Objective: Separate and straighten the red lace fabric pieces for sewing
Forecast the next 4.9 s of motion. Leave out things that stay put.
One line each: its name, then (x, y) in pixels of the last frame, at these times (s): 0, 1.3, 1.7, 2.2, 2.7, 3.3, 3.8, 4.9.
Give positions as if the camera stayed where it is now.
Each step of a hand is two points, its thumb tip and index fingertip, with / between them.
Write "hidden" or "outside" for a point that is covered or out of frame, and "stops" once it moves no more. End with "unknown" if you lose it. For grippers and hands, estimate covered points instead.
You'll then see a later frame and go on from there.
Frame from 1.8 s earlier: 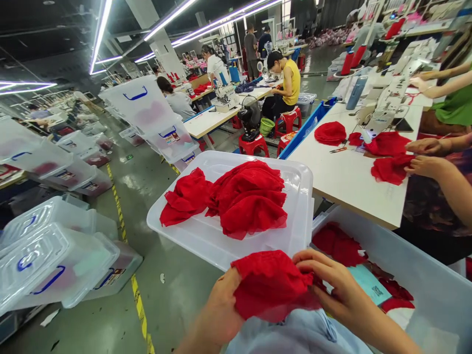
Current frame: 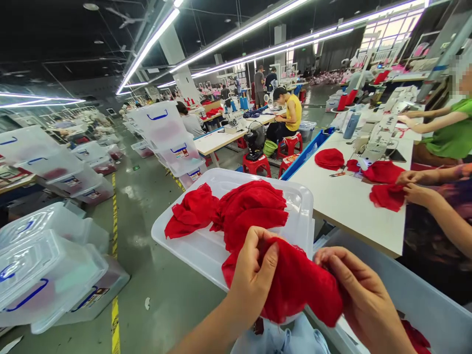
red lace fabric piece: (299, 282) (346, 290) (319, 258) (335, 280) (345, 316) (367, 314) (372, 314) (358, 303)
left hand: (278, 240)/(277, 246) (335, 270)/(338, 286) (318, 241)/(318, 246) (316, 265)/(319, 271) (348, 281)/(342, 286) (333, 260)/(336, 262) (345, 275)/(346, 281) (344, 272)/(341, 273)
right hand: (330, 258)/(317, 254) (334, 307)/(327, 281) (344, 322)/(340, 329) (369, 271)/(361, 265) (362, 281)/(358, 258) (384, 279)/(363, 274) (412, 304)/(380, 286) (384, 317)/(349, 286)

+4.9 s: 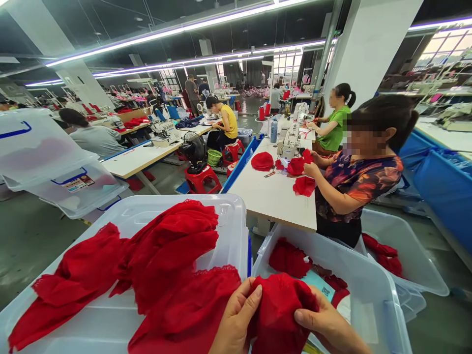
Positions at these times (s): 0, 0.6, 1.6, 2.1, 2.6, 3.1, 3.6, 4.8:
red lace fabric piece: (282, 311) (280, 311) (279, 319) (278, 321) (281, 320) (279, 322) (276, 317) (266, 309)
left hand: (266, 285)/(268, 283) (264, 285)/(266, 286) (260, 287)/(259, 285) (260, 288)/(258, 283) (262, 286)/(269, 289) (275, 294)/(283, 290) (263, 272)/(268, 281) (255, 267)/(260, 280)
right hand: (299, 314)/(279, 290) (293, 307)/(277, 294) (298, 340)/(270, 314) (297, 340)/(270, 317) (292, 312)/(279, 296) (288, 303)/(278, 303) (282, 320)/(279, 323) unknown

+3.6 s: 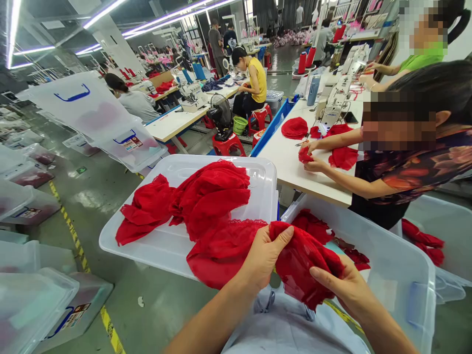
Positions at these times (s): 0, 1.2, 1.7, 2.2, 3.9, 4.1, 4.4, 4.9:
red lace fabric piece: (304, 264) (298, 255) (293, 258) (309, 269) (287, 250) (288, 249) (295, 252) (282, 230)
left hand: (297, 226)/(299, 236) (292, 220)/(291, 233) (286, 214)/(284, 230) (300, 239)/(306, 244) unknown

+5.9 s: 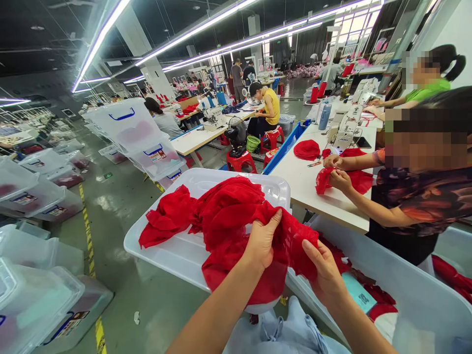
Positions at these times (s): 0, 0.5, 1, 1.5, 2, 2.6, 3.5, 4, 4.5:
red lace fabric piece: (294, 242) (287, 240) (297, 245) (300, 248) (295, 242) (290, 232) (305, 245) (304, 262) (297, 262)
left hand: (284, 210)/(277, 209) (282, 200)/(275, 208) (287, 209)/(291, 218) (300, 224)/(296, 225) (295, 217)/(288, 222) (296, 212)/(287, 221) (314, 231)/(309, 241) (305, 230)/(300, 236) (287, 215)/(283, 228)
right hand: (302, 240)/(294, 233) (285, 251)/(295, 272) (305, 234)/(301, 234) (311, 235)/(304, 233) (309, 243)/(307, 257) (291, 257)/(307, 283) (316, 250)/(319, 254) (316, 254)/(321, 272) (313, 286)/(326, 312)

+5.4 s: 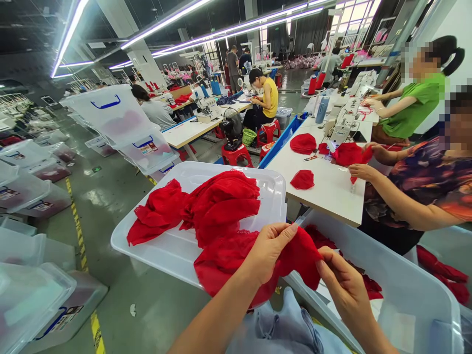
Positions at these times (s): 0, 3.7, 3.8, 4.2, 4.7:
red lace fabric piece: (301, 254) (284, 252) (285, 242) (254, 243) (257, 236)
left hand: (297, 219)/(304, 238) (259, 200)/(256, 204) (255, 198)/(251, 198) (235, 200)/(229, 199) (236, 203)/(233, 203)
right hand: (317, 261)/(316, 273) (303, 276)/(293, 266) (310, 261)/(305, 244) (275, 248)/(273, 245) (280, 227)/(273, 224)

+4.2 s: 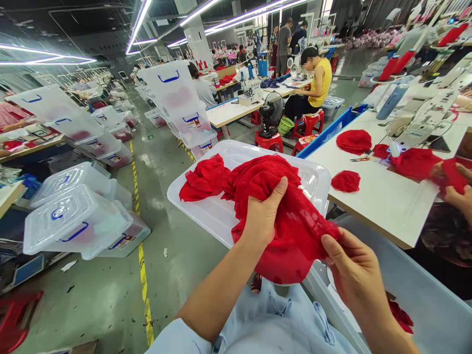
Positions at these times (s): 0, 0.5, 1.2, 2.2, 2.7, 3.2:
red lace fabric piece: (300, 224) (299, 220) (298, 222) (298, 221) (298, 223) (272, 247)
left hand: (289, 179)/(279, 178) (284, 183)/(277, 183) (288, 196)/(285, 193) (289, 201)/(282, 191) (287, 208)/(270, 191) (251, 232)/(250, 220)
right hand: (322, 235)/(317, 232) (327, 218)/(316, 214) (324, 223)/(318, 217) (321, 221)/(309, 221) (355, 231)/(342, 229) (313, 241)/(312, 251)

